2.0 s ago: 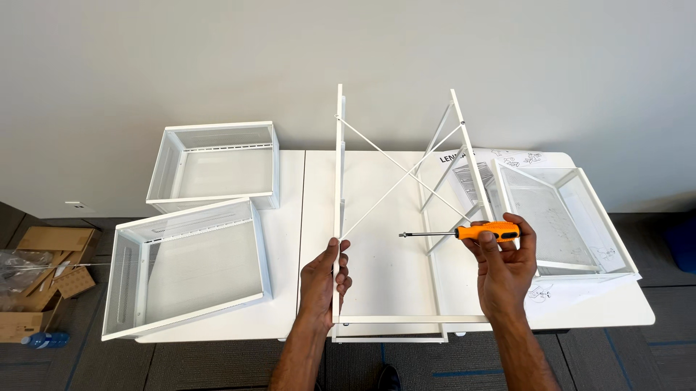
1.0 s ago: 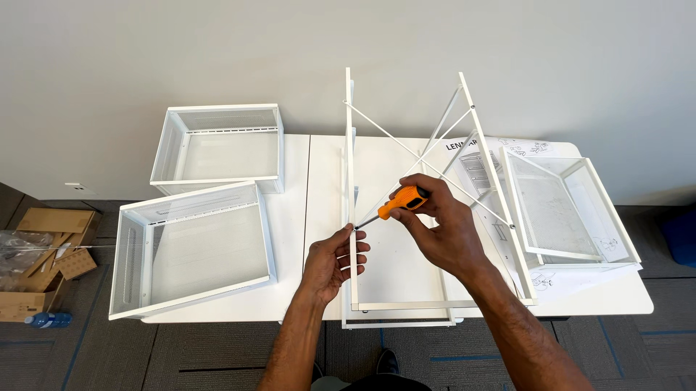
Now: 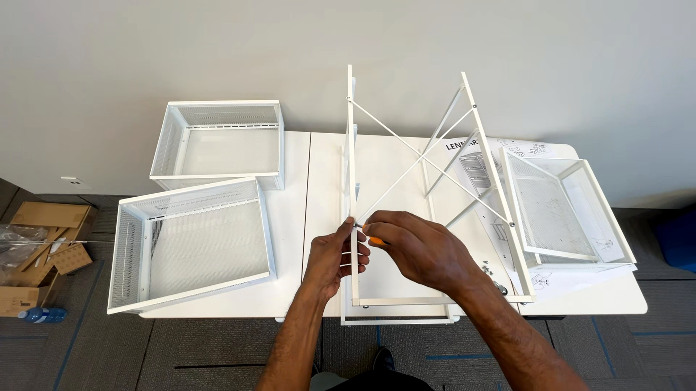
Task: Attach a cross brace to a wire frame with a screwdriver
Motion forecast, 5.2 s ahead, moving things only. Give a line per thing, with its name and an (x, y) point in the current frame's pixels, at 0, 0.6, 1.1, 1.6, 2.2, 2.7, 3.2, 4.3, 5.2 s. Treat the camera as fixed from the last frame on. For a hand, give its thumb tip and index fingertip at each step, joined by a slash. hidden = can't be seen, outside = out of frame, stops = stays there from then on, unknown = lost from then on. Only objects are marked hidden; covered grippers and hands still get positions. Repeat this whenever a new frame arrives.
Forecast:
orange-handled screwdriver: (374, 240) (366, 200) (366, 195) (372, 189) (372, 192) (373, 195) (360, 190) (376, 186) (368, 200)
left hand: (351, 218)/(365, 237) (352, 218)/(369, 233) (349, 223)/(370, 230) (354, 227)/(370, 229) (352, 214)/(358, 210) (359, 216)/(364, 210) (356, 215)/(365, 214) (361, 214)/(363, 212) (357, 216)/(366, 220)
right hand: (377, 241)/(369, 232) (367, 206)/(356, 178) (361, 202)/(356, 169) (352, 178)/(379, 179) (359, 192)/(349, 149) (351, 189)/(369, 180) (350, 194)/(342, 165) (342, 195)/(375, 170) (368, 194)/(343, 192)

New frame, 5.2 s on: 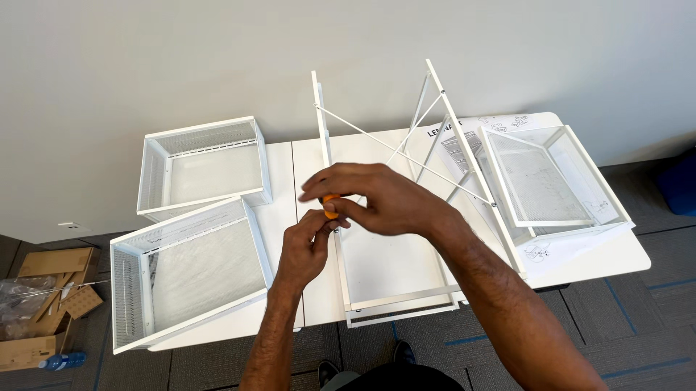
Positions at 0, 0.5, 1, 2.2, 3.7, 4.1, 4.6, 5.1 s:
orange-handled screwdriver: (331, 209) (320, 208) (329, 196) (331, 197) (331, 205) (338, 201) (344, 192) (665, 258)
left hand: (335, 222)/(344, 224) (330, 222)/(333, 225) (337, 224)/(337, 217) (334, 220)/(342, 223) (343, 219)/(346, 221) (340, 221)/(347, 219) (346, 224)/(342, 205) (505, 338)/(530, 344)
right hand: (331, 203)/(303, 206) (322, 211)/(288, 195) (309, 211)/(331, 179) (317, 202)/(316, 171) (329, 202)/(336, 169) (325, 209)/(325, 174) (334, 200)/(335, 157) outside/(682, 253)

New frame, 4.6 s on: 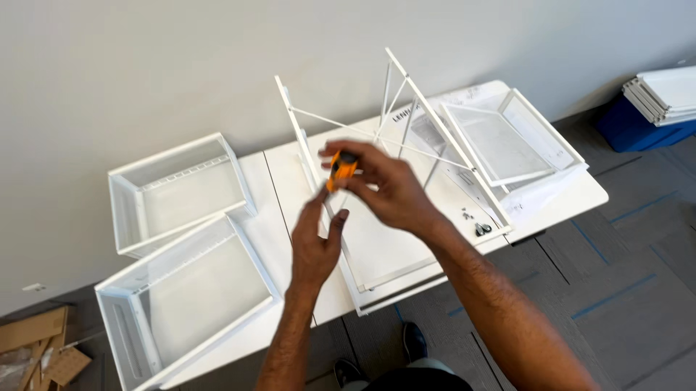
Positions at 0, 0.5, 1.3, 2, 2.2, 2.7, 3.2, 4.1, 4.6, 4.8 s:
orange-handled screwdriver: (339, 176) (621, 182) (572, 247) (592, 217) (575, 232) (481, 304) (449, 315) (505, 204) (445, 120) (382, 78)
small metal screw: hidden hidden hidden (527, 250) (510, 265) (412, 337) (398, 358) (473, 229) (388, 142) (328, 106)
left hand: (344, 210)/(336, 192) (504, 284)/(527, 284) (461, 224)/(456, 224) (532, 257)/(528, 249) (512, 273)/(509, 264) (416, 345)/(409, 337) (401, 370)/(393, 360) (363, 196)/(362, 186) (380, 159)/(348, 118) (375, 162)/(350, 131)
right hand: (332, 186)/(324, 144) (651, 181)/(633, 174) (589, 240)/(578, 239) (599, 212)/(595, 191) (589, 229)/(582, 206) (498, 300)/(493, 271) (471, 313)/(465, 292) (527, 192)/(510, 186) (470, 105)/(462, 103) (404, 64)/(409, 52)

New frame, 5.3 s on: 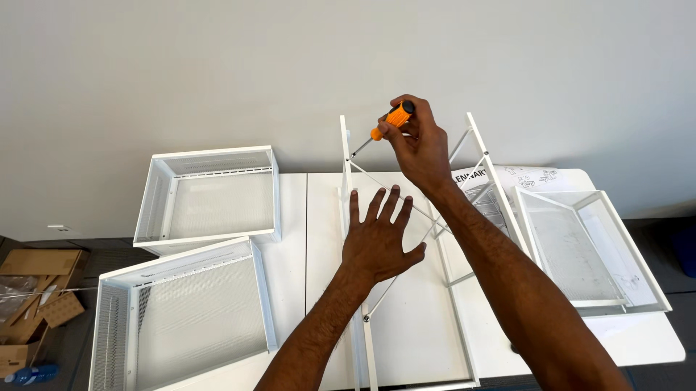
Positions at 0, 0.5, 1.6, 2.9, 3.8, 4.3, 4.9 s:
orange-handled screwdriver: (385, 127) (373, 127) (362, 117) (346, 112) (366, 122) (357, 111) (355, 117)
right hand: (382, 124)/(395, 103) (368, 130)/(378, 108) (341, 119)/(357, 99) (331, 105)/(333, 112) (350, 108)/(355, 98) (343, 98)/(355, 105) (330, 108)/(336, 106)

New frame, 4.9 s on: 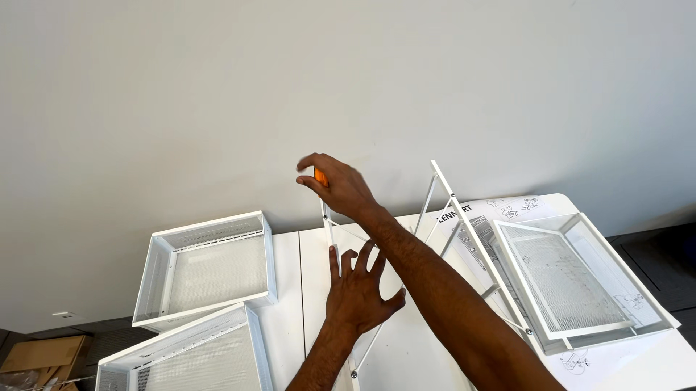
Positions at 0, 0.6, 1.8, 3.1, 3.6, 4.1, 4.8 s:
right hand: (299, 177)/(305, 174) (297, 182)/(296, 174) (318, 173)/(301, 158) (309, 176)/(305, 170) (302, 180)/(301, 173) (302, 181)/(306, 170) (305, 180)/(310, 161)

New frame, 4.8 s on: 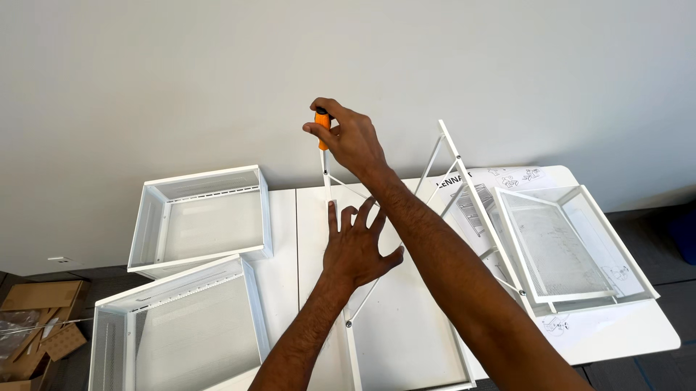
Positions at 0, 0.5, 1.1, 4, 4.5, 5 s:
orange-handled screwdriver: (322, 139) (326, 143) (357, 127) (523, 326) stops
white wire frame with cross brace: (406, 269) (407, 268) (408, 266) (406, 255) (399, 247) (407, 239)
left hand: (410, 248)/(385, 208) (409, 247)/(385, 209) (403, 249)/(384, 205) (318, 368)/(336, 389) (339, 265)/(336, 262) (349, 276)/(345, 265)
right hand: (307, 128)/(312, 108) (322, 135)/(317, 115) (359, 116)/(370, 107) (544, 336)/(545, 325) (492, 248)/(482, 241) (520, 251)/(498, 239)

